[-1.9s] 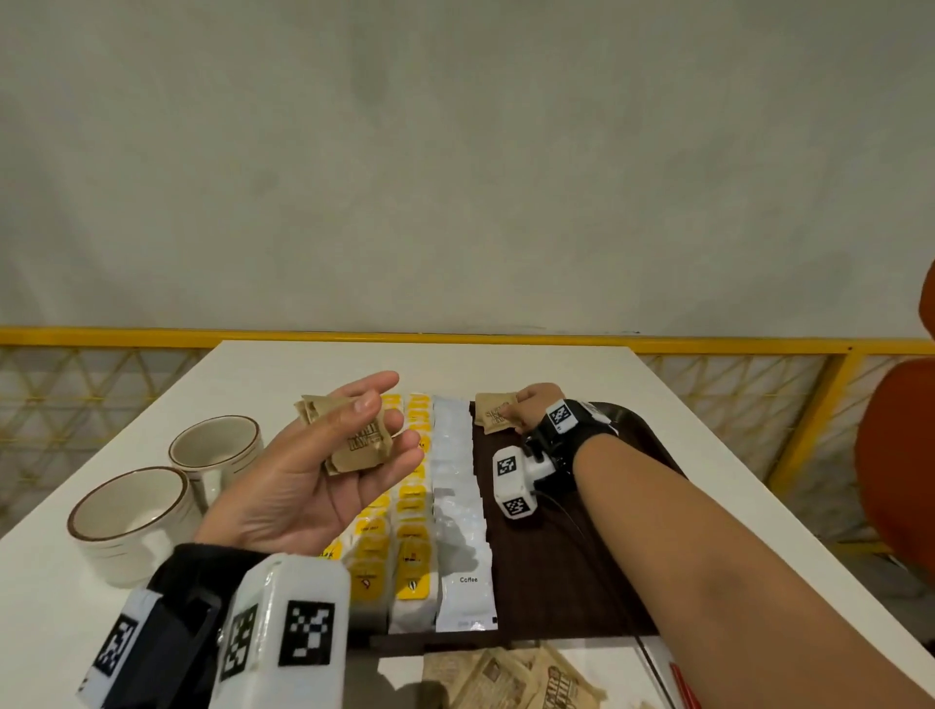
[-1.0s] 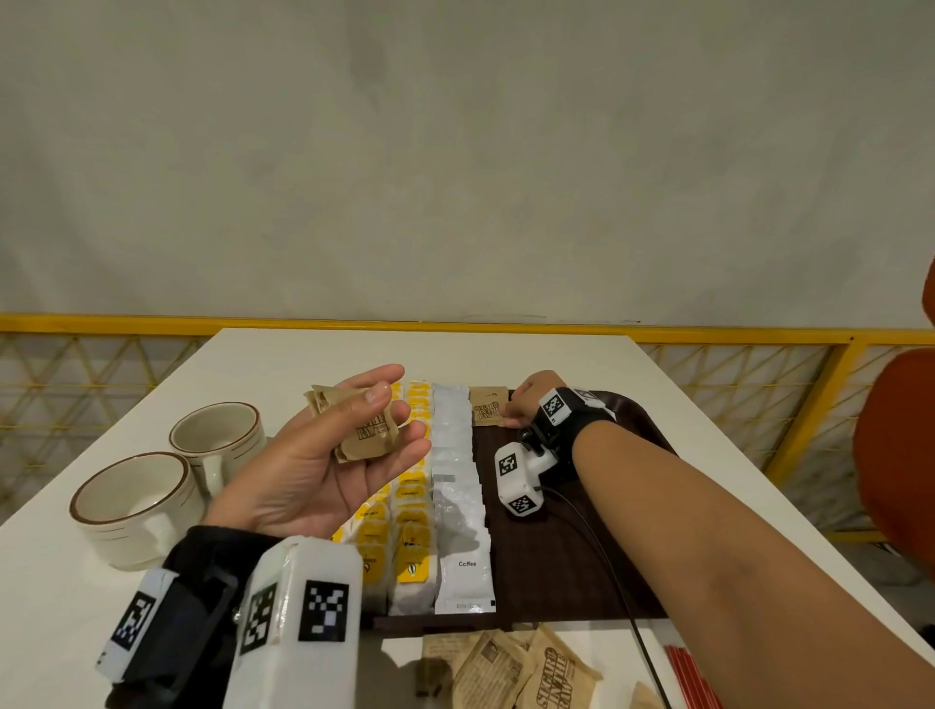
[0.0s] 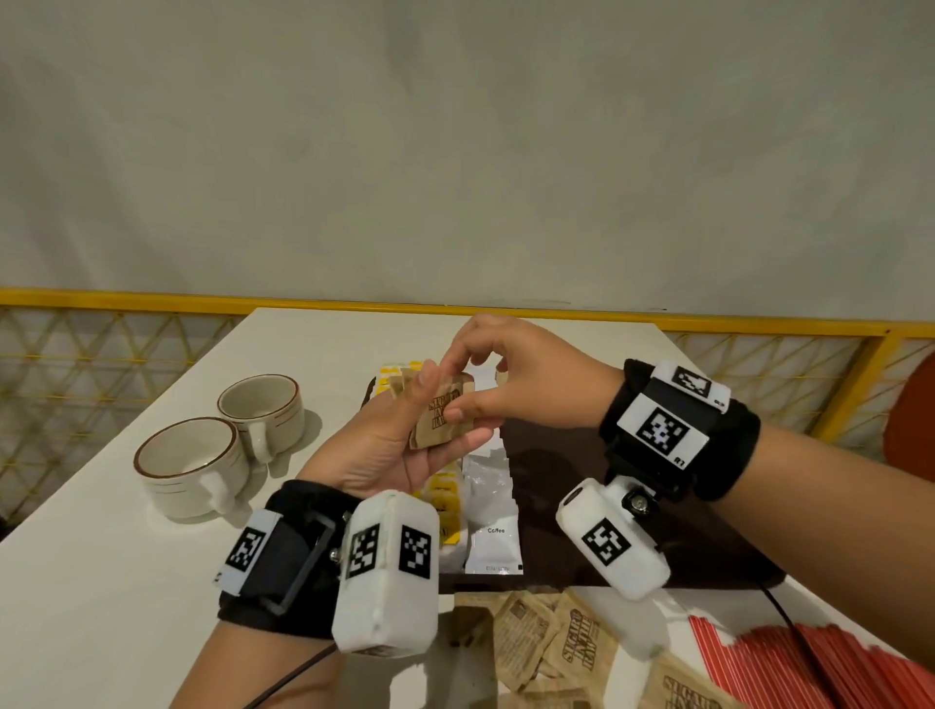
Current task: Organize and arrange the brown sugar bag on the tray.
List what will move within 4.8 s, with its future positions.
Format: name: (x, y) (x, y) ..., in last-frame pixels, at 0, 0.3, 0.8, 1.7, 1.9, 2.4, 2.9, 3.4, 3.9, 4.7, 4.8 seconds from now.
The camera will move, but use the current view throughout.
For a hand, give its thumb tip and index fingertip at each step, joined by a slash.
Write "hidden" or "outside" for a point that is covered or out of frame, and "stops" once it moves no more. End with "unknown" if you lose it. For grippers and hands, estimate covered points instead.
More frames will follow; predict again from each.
small stack of brown sugar packets: (440, 412) (405, 396) (404, 392) (456, 386) (528, 376) (539, 407) (531, 412) (527, 414) stops
pair of brown sugar packets: hidden (473, 325) (524, 395) (517, 393) stops
left hand: (440, 360)/(477, 377) (402, 345)/(449, 371) (409, 355)/(435, 374) (458, 356)/(491, 343) (533, 345)/(551, 322) (504, 374)/(496, 376) (506, 376)/(505, 373) (512, 398)/(507, 394) (503, 387)/(490, 377) (496, 346)/(494, 353) (474, 337)/(483, 346)
right hand: (444, 411)/(442, 380) (480, 341)/(485, 322) (536, 401)/(534, 390) (495, 355)/(486, 365) (512, 379)/(503, 373) (538, 410)/(547, 418) (525, 416)/(538, 417) (519, 418)/(540, 405) (532, 418)/(545, 399) (534, 416)/(550, 396) (540, 410)/(556, 397)

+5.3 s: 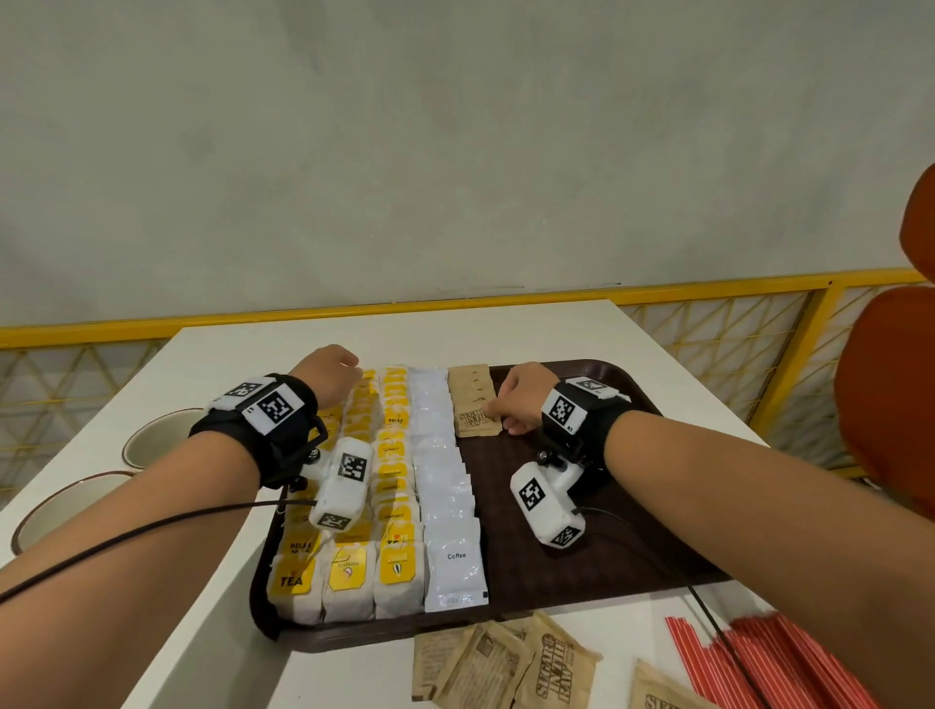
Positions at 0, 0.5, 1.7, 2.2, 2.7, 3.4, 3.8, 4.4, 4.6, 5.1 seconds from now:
bunch of brown sugar packets: hidden hidden outside outside outside (508, 600) (501, 615) (515, 636) (506, 616) (524, 680)
left hand: (356, 369)/(353, 363) (360, 370)/(358, 368) (438, 419)/(444, 424) outside outside/(515, 672) (438, 600)/(454, 576) (466, 589)/(492, 566) (480, 620)/(530, 584) (486, 622)/(520, 575) (489, 698)/(530, 699)
right hand: (483, 412)/(499, 410) (483, 427)/(467, 407) (501, 538)/(478, 509) outside/(522, 666) outside/(506, 686) (544, 606)/(525, 573) (509, 635)/(493, 617) (512, 669)/(500, 605) (510, 635)/(500, 592) (547, 665)/(518, 616)

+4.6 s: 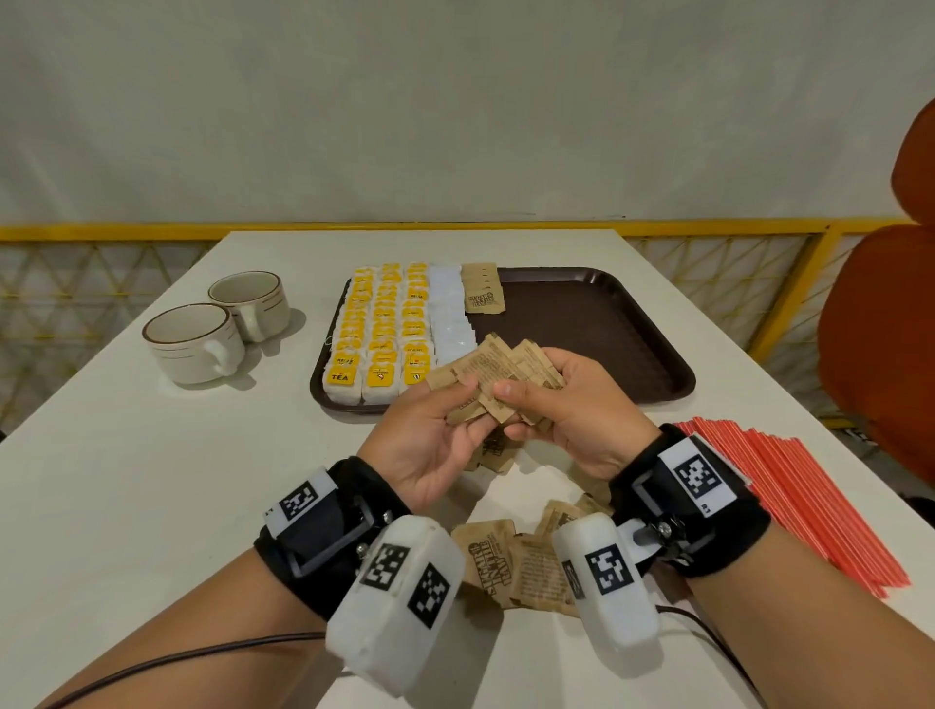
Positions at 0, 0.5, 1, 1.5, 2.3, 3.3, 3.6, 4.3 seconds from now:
bunch of brown sugar packets: (494, 377) (501, 387) (498, 379) (486, 379) (475, 381) (468, 385) (471, 380) (461, 393)
left hand: (480, 378)/(506, 358) (478, 397)/(504, 395) (467, 388)/(498, 388) (474, 377)/(484, 368) (430, 342)/(482, 355) (464, 384)/(465, 360) (451, 374)/(453, 354) (459, 390)/(476, 372)
right hand: (495, 384)/(491, 370) (517, 381)/(500, 359) (526, 369)/(515, 353) (516, 370)/(512, 364) (500, 379)/(486, 377) (546, 339)/(535, 340) (507, 368)/(491, 369) (513, 373)/(514, 353)

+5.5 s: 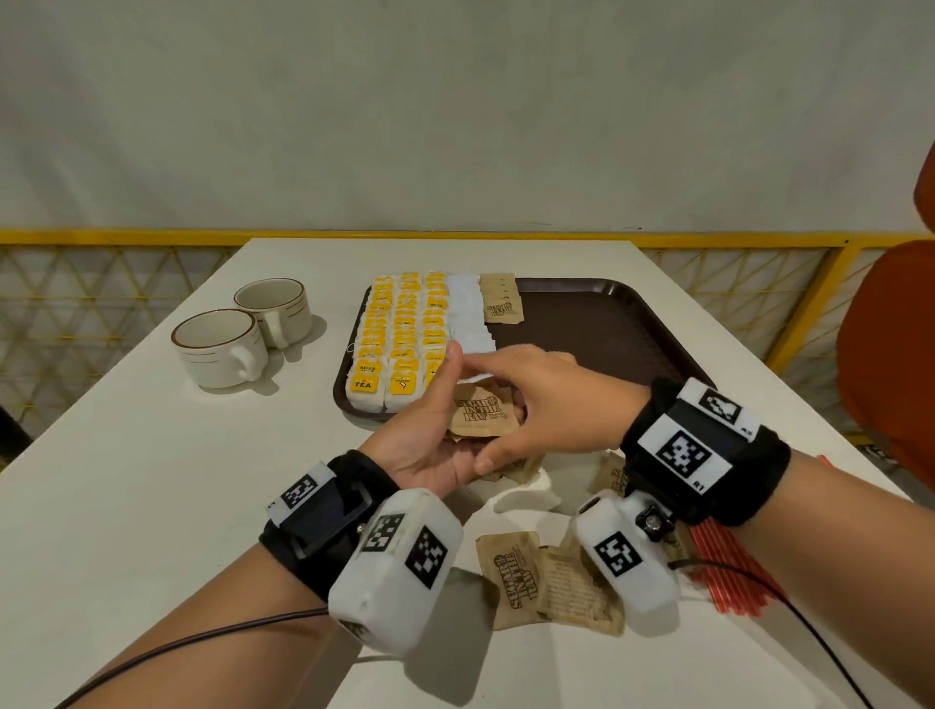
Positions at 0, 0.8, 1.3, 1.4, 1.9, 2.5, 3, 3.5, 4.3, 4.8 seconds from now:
bunch of brown sugar packets: (482, 411) (482, 414) (482, 417) (485, 417) (482, 354) (512, 307) (505, 315) (508, 255) (511, 324) (513, 321)
left hand: (463, 343)/(515, 379) (528, 413)/(530, 397) (519, 405)/(537, 395) (523, 412)/(539, 399) (480, 323)/(511, 354) (473, 274)/(474, 273) (471, 251)/(473, 260) (512, 224)/(531, 228) (492, 298)/(483, 295) (501, 296)/(486, 291)
right hand: (468, 457)/(446, 369) (484, 393)/(465, 381) (487, 404)/(470, 390) (487, 403)/(474, 393) (505, 357)/(504, 345) (518, 318)/(526, 299) (512, 322)/(522, 299) (512, 258)/(509, 253) (516, 319)/(527, 329) (516, 321)/(528, 322)

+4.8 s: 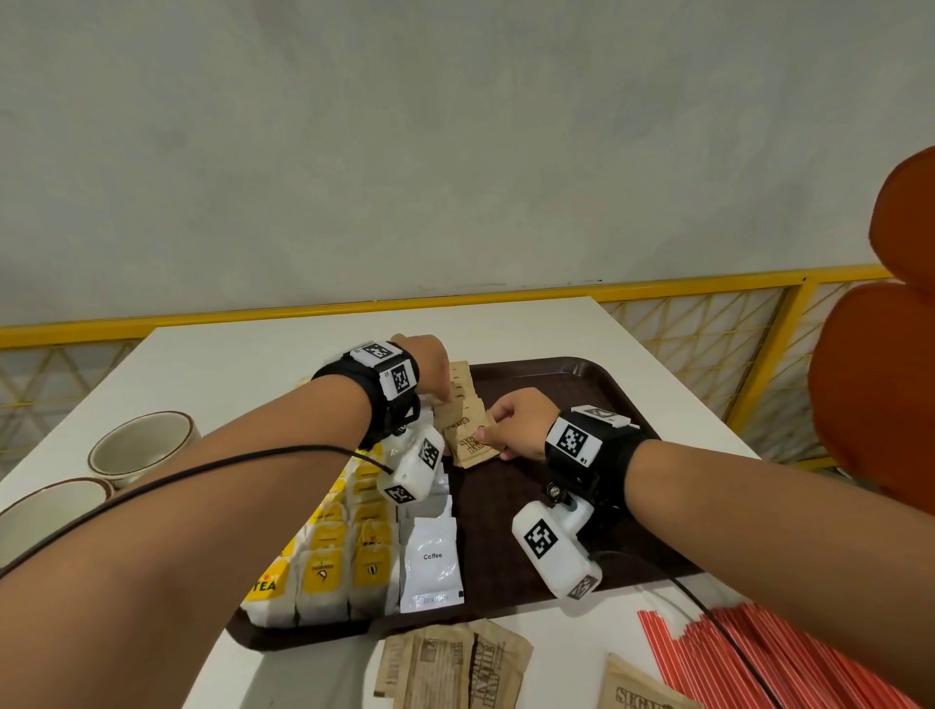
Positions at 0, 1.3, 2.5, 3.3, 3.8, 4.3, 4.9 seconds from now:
left hand: (453, 397)/(435, 390) (452, 422)/(443, 417) (449, 414)/(442, 413) (452, 419)/(440, 418) (403, 348)/(403, 354) (379, 369)/(383, 377) (457, 412)/(452, 409)
right hand: (473, 433)/(487, 436) (489, 447)/(492, 433) (487, 462)/(487, 447) (488, 452)/(487, 447) (492, 416)/(485, 424) (475, 432)/(473, 428) (482, 456)/(494, 442)

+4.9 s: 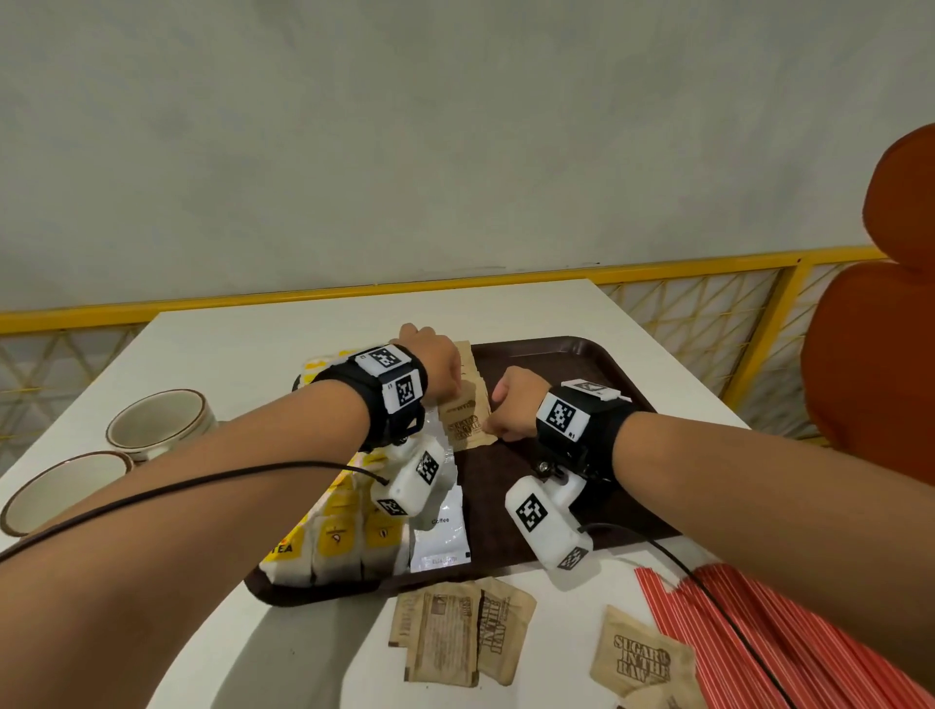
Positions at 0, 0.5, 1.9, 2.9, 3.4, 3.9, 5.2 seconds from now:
bunch of brown sugar packets: (467, 421) (470, 416) (465, 422) (463, 417) (463, 417) (467, 417) (483, 474)
left hand: (460, 388)/(455, 385) (468, 394)/(466, 389) (455, 393)/(451, 388) (428, 357)/(434, 357) (431, 364)/(438, 361) (422, 367)/(432, 367) outside
right hand: (485, 430)/(496, 415) (493, 421)/(495, 408) (481, 441)/(482, 417) (476, 431)/(486, 405) (480, 430)/(487, 412) (484, 404)/(479, 396) outside/(570, 671)

